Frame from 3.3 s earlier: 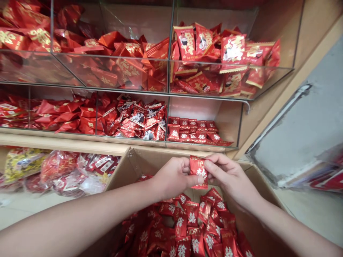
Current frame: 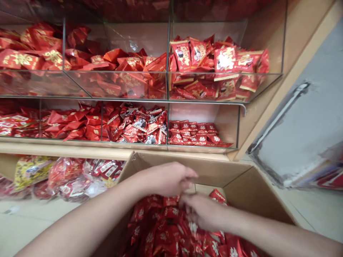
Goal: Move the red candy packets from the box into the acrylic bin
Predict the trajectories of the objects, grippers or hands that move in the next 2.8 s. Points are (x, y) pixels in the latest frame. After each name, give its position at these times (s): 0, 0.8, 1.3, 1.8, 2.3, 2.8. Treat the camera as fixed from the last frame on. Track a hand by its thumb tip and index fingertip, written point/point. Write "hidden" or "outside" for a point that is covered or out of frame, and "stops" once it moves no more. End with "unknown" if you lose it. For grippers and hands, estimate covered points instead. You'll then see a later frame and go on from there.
red candy packet: hidden (206, 168) (200, 159) (196, 161) (200, 171) (204, 169)
left hand: (193, 186)/(200, 178) (213, 170)/(212, 161) (198, 149)/(196, 152) (196, 145)/(196, 151) (206, 161)/(206, 165) (214, 170)/(204, 163)
right hand: (195, 217)/(185, 215) (212, 159)/(213, 167) (209, 163)/(209, 166) (209, 174)/(222, 188) (201, 173)/(207, 180) (209, 167)/(212, 177)

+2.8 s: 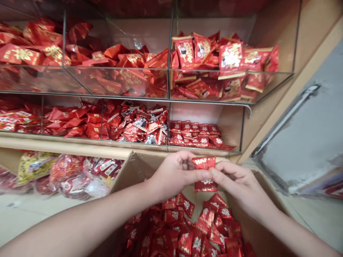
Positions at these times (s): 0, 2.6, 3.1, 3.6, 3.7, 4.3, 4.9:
red candy packet: hidden hidden hidden hidden hidden (200, 172) (199, 160)
right hand: (210, 172)/(212, 183) (204, 140)/(204, 139) (203, 238)/(193, 228) unknown

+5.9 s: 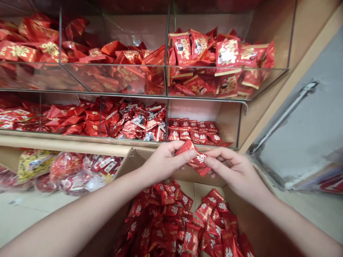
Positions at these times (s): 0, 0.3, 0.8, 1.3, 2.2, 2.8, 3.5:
red candy packet: (195, 158) (194, 159) (196, 157) (192, 164) (198, 158) (197, 156) (201, 166)
left hand: (198, 155)/(198, 159) (195, 149)/(198, 157) (197, 148)/(192, 138) (200, 157)/(199, 154) (206, 165)/(202, 158) (204, 163)/(203, 156) (207, 175)/(199, 152)
right hand: (206, 160)/(204, 162) (205, 166)/(208, 173) (205, 178)/(207, 181) (201, 167)/(204, 174) (202, 163)/(202, 166) (202, 161)/(200, 162) (209, 153)/(209, 162)

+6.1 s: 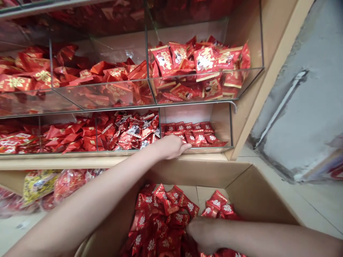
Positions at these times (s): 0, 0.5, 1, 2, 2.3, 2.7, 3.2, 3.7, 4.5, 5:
red candy packet: hidden hidden (194, 163) (200, 149) (200, 148) (201, 150) (201, 153) (202, 154) (198, 151) (188, 148)
left hand: (194, 146)/(180, 152) (193, 145)/(184, 149) (197, 162)/(202, 159) (205, 157)/(200, 148) (206, 158)/(200, 147) (206, 155)/(204, 151) (194, 141)/(189, 152) (192, 138)/(188, 149) (200, 153)/(199, 153) (196, 143)/(190, 145)

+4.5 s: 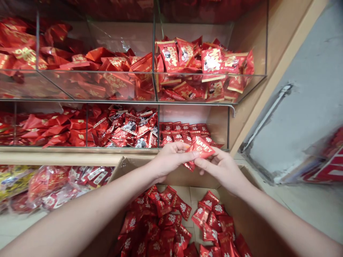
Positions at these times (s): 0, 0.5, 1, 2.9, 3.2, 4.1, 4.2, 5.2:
red candy packet: (198, 152) (187, 149) hidden hidden hidden hidden hidden hidden
red candy packet: hidden hidden hidden hidden (183, 178) (186, 153) (188, 150) (188, 146)
left hand: (201, 154)/(198, 155) (196, 144)/(189, 145) (205, 124)/(204, 127) (183, 206)/(184, 201) (188, 170)/(198, 165) (186, 150)/(186, 151) (184, 145)/(186, 147) (191, 148)/(183, 133)
right hand: (195, 161)/(195, 155) (193, 168)/(194, 153) (214, 127)/(212, 129) unknown

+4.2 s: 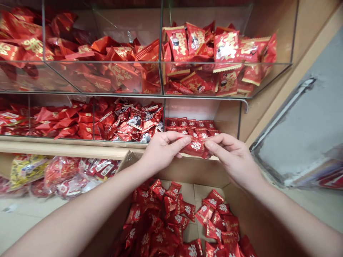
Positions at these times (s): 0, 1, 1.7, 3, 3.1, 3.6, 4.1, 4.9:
red candy packet: (195, 146) (195, 141) (190, 153) hidden hidden hidden hidden hidden
left hand: (191, 141)/(193, 143) (198, 144)/(190, 128) (200, 147)/(198, 153) (205, 181)/(210, 174) (205, 183)/(211, 178) (205, 203)/(211, 199) (186, 222)/(185, 213) (204, 177)/(209, 170)
right hand: (208, 143)/(207, 146) (200, 152)/(202, 139) (195, 160)/(199, 162) (175, 113)/(176, 114) (174, 115)/(175, 116) (179, 114)/(178, 117) (200, 248)/(183, 218) (204, 152)/(204, 162)

